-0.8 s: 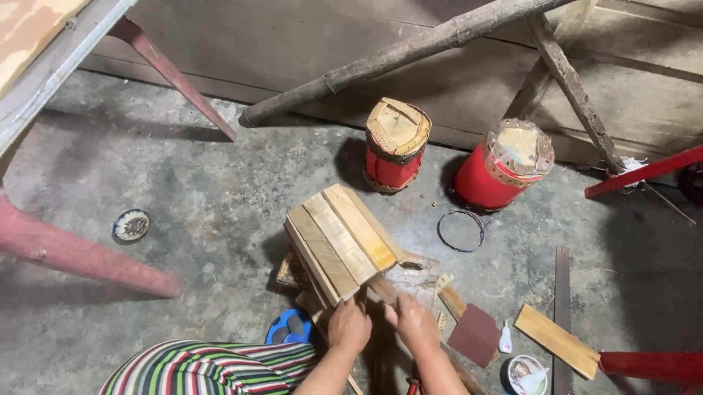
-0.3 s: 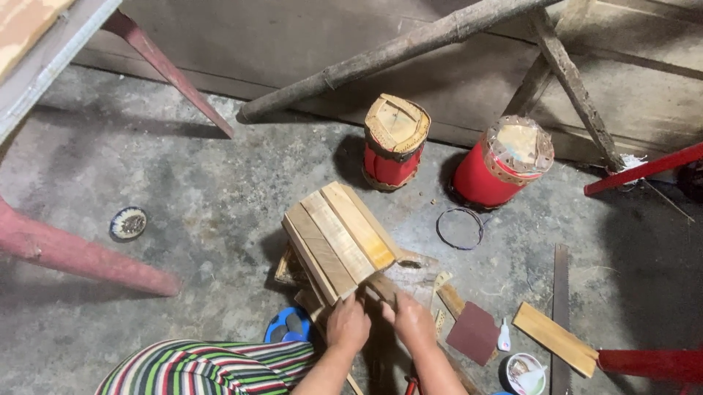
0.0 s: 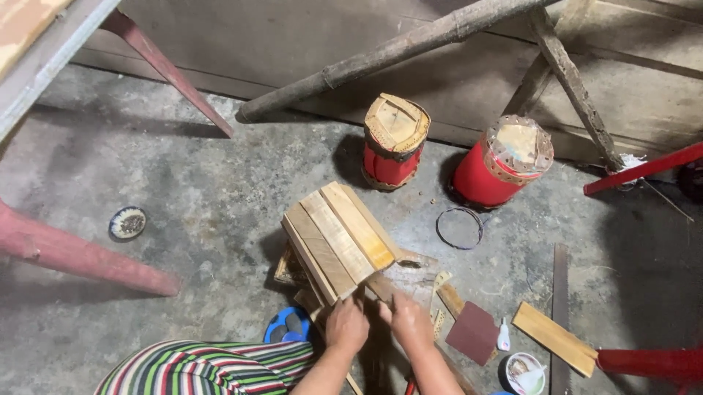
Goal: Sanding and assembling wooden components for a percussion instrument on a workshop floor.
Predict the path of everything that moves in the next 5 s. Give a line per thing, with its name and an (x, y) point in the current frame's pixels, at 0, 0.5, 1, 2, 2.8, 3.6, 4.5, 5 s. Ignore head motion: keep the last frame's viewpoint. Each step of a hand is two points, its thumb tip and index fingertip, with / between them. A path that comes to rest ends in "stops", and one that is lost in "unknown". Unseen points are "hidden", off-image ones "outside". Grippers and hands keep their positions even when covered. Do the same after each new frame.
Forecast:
left hand: (360, 313)/(357, 307) (360, 315)/(355, 305) (358, 321)/(356, 309) (357, 323)/(357, 308) (360, 318)/(355, 305) (360, 318)/(357, 307) (359, 313)/(347, 295) (358, 313)/(353, 298)

